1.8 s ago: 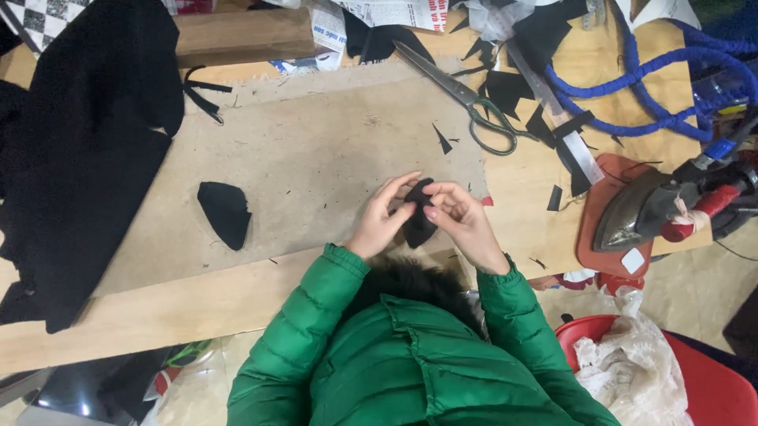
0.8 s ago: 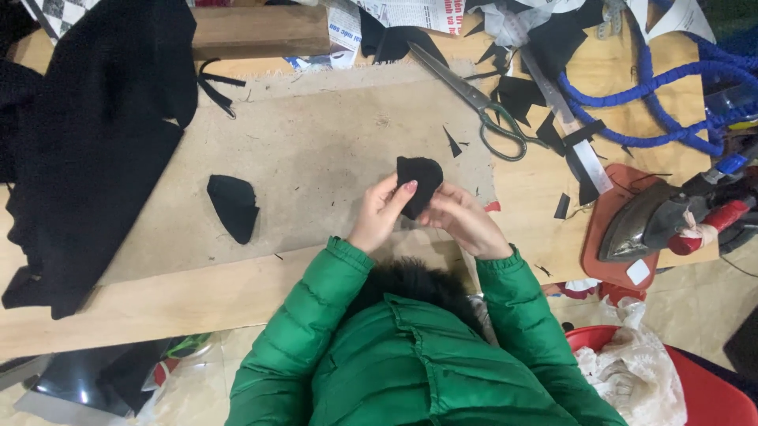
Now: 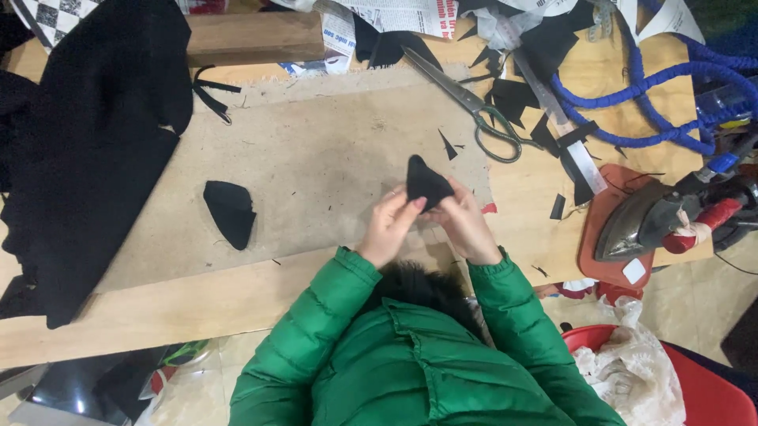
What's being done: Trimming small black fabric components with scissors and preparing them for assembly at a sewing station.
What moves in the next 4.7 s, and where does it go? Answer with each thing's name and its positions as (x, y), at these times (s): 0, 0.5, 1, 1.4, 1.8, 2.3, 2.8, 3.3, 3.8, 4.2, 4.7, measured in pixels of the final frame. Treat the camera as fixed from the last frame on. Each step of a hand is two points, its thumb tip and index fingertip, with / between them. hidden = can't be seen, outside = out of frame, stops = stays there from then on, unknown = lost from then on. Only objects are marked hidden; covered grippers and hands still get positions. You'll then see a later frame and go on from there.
small black fabric piece: (426, 185) (423, 187) (418, 178) (403, 184) (415, 199) (396, 242) (391, 195) (383, 199) stops
large tailor's scissors: (471, 103) (471, 103) (471, 103) (471, 103) (471, 103) (471, 103) (471, 105) (492, 157) (442, 202) (433, 209) (435, 207)
left hand: (422, 197)/(433, 189) (393, 183)/(402, 179) (380, 168)/(385, 161) (398, 171)/(396, 167) (405, 176)/(397, 177) (406, 211)/(424, 174) (394, 172)/(394, 164) (385, 174)/(389, 171) (387, 179)/(392, 183) (375, 180)/(378, 193) (380, 173)/(383, 189)
right hand: (429, 201)/(425, 180) (449, 189)/(440, 187) (465, 178)/(430, 185) (459, 172)/(437, 158) (432, 173)/(431, 169) (418, 225)/(407, 223) (491, 146)/(498, 112) (471, 180)/(486, 155) (488, 229)/(429, 203) (468, 247)/(423, 196) (462, 253)/(433, 199)

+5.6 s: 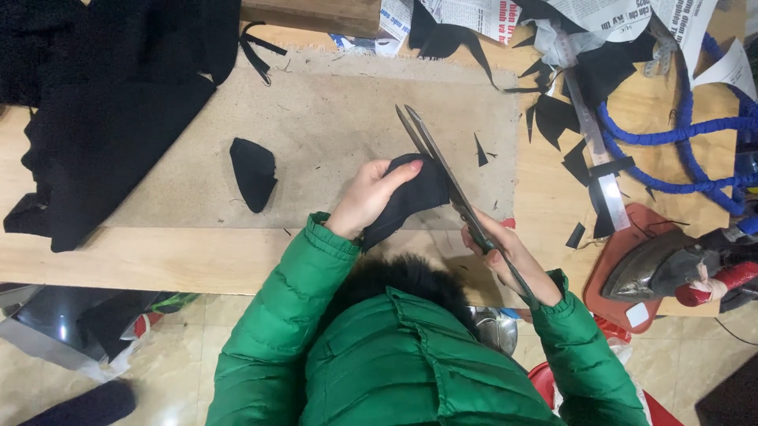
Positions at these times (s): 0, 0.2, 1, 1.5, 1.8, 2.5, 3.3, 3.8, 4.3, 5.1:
small black fabric piece: (407, 196) (407, 197) (405, 198) (400, 199) (393, 200) (385, 200) (377, 198) (373, 199) (372, 199) (379, 195)
large tailor's scissors: (465, 209) (467, 212) (467, 215) (468, 218) (466, 219) (466, 224) (466, 228) (467, 230) (467, 230) (488, 217)
left hand: (413, 165)/(411, 183) (418, 165)/(416, 185) (423, 165)/(422, 183) (416, 167)/(416, 183) (400, 171)/(398, 183) (404, 174)/(400, 187) (402, 173)/(397, 182) (401, 175)/(395, 184) (405, 179)/(399, 187) (417, 183)/(417, 165)
right hand: (489, 254)/(456, 200) (492, 255)/(457, 201) (496, 251)/(457, 212) (496, 252)/(453, 220) (496, 254)/(452, 228) (495, 259)/(458, 225) (494, 261)/(459, 224) (493, 261)/(460, 233) (491, 261)/(459, 229) (477, 252)/(501, 201)

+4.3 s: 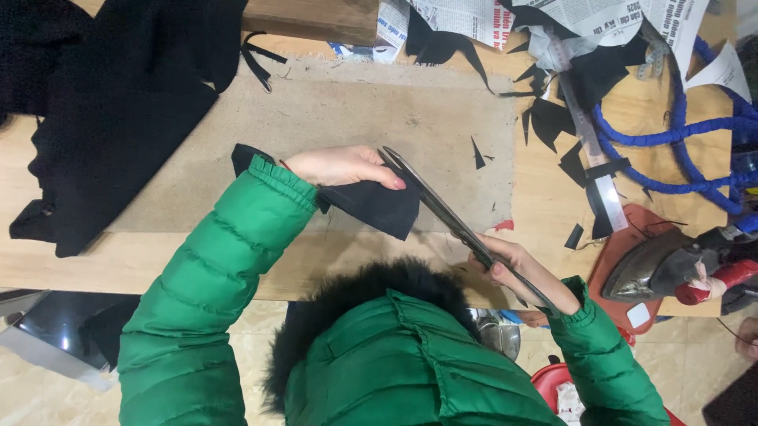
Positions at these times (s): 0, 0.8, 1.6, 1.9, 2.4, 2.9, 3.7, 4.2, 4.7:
small black fabric piece: (371, 202) (378, 198) (378, 200) (377, 200) (373, 201) (390, 195) (390, 179) (338, 159) (344, 172)
large tailor's scissors: (464, 232) (485, 219) (484, 220) (483, 220) (482, 221) (500, 205) (468, 223) (473, 221) (466, 228)
left hand: (403, 182)/(398, 191) (414, 186)/(415, 168) (410, 190)/(413, 175) (410, 188)/(411, 174) (410, 187)/(409, 176) (398, 164)/(399, 157) (372, 144)/(365, 135) (343, 168)/(321, 161) (367, 175)/(352, 170)
right hand: (489, 262)/(458, 231) (476, 254)/(498, 203) (477, 255)/(498, 205) (476, 257)/(494, 207) (479, 257)/(492, 211) (491, 241)/(495, 203) (505, 260)/(447, 237) (499, 248)/(456, 221) (494, 253)/(447, 242)

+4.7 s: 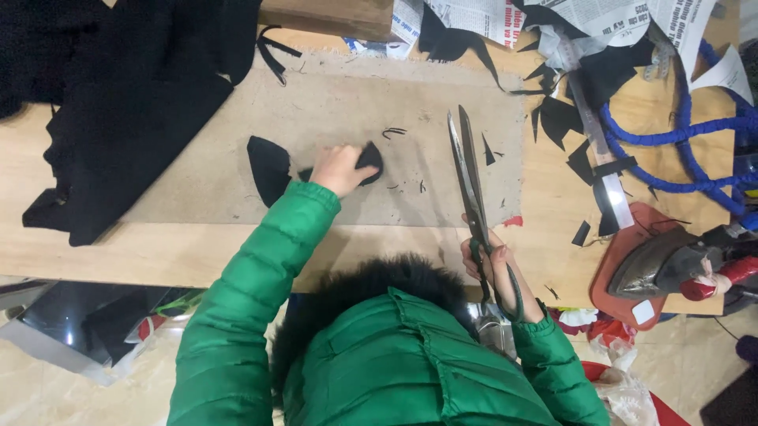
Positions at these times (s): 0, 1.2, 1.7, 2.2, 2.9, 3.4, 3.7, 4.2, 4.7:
small black fabric piece: (353, 166) (408, 179) (407, 181) (410, 184) (408, 187) (405, 190) (402, 190) (400, 184) (396, 180)
large tailor's scissors: (477, 220) (450, 210) (450, 212) (455, 212) (458, 215) (460, 221) (464, 224) stops
left hand: (375, 170)/(361, 165) (425, 153)/(423, 147) (426, 152)/(423, 150) (425, 153)/(424, 150) (427, 156)/(422, 152) (428, 158)/(426, 161) (427, 157)/(425, 163) (427, 152)/(419, 167) (424, 155)/(418, 167)
right hand: (507, 244)/(457, 235) (468, 255)/(440, 200) (473, 251)/(431, 223) (480, 251)/(441, 245) (484, 252)/(446, 251) (489, 258)/(455, 256) (490, 258)/(458, 256) (492, 261)/(460, 259) (491, 265)/(460, 259)

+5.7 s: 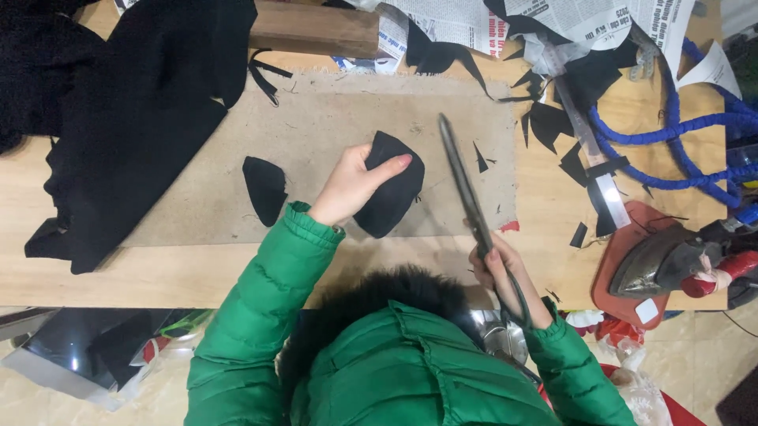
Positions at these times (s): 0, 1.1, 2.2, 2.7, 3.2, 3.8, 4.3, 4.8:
small black fabric piece: (390, 187) (286, 196) (288, 194) (284, 191) (281, 191) (371, 181) (392, 185) (395, 192)
large tailor's scissors: (478, 225) (503, 130) stops
thin black fabric trimmings: (384, 144) (384, 144) (368, 152) (363, 157) (472, 155) (498, 156) (542, 156) (542, 156)
left hand: (413, 157)/(411, 166) (250, 192)/(271, 179) (278, 214)/(261, 194) (272, 210)/(266, 193) (277, 205)/(263, 192) (371, 185)/(364, 166) (394, 180)/(398, 164) (397, 177)/(395, 160)
right hand: (490, 245)/(463, 247) (423, 177)/(425, 154) (389, 147)/(388, 142) (373, 163)/(373, 156) (476, 159)/(478, 158) (512, 152)/(514, 141) (408, 209)/(405, 184) (404, 207)/(406, 184)

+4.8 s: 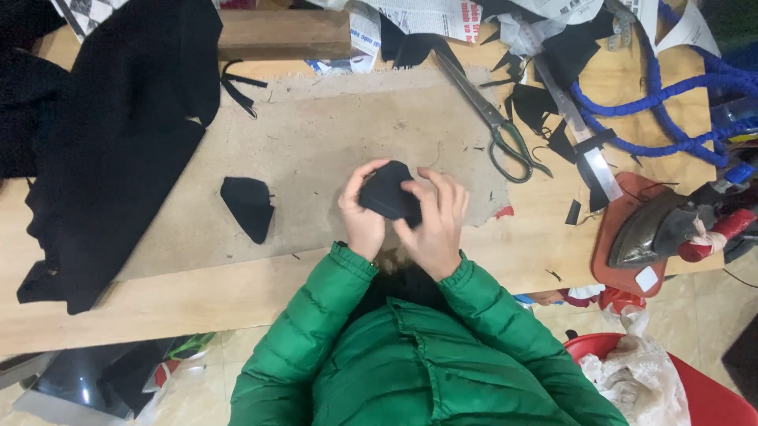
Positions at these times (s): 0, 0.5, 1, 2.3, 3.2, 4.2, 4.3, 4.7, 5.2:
small black fabric piece: (391, 194) (399, 200) (422, 197) (419, 179) (418, 198) (429, 210) (428, 207) stops
left hand: (392, 178)/(388, 162) (399, 176)/(399, 164) (415, 194)/(422, 190) (427, 188)/(437, 189) (410, 172)/(416, 165) (428, 191)/(425, 198) (417, 178)/(425, 183) (403, 168)/(413, 164) (404, 169)/(416, 167)
right hand: (401, 207)/(402, 185) (426, 198)/(418, 195) (455, 174)/(442, 173) (442, 175)/(444, 168) (436, 225)/(443, 219) (450, 179)/(441, 196) (457, 174)/(442, 206) (459, 186)/(433, 207) (460, 197)/(432, 198)

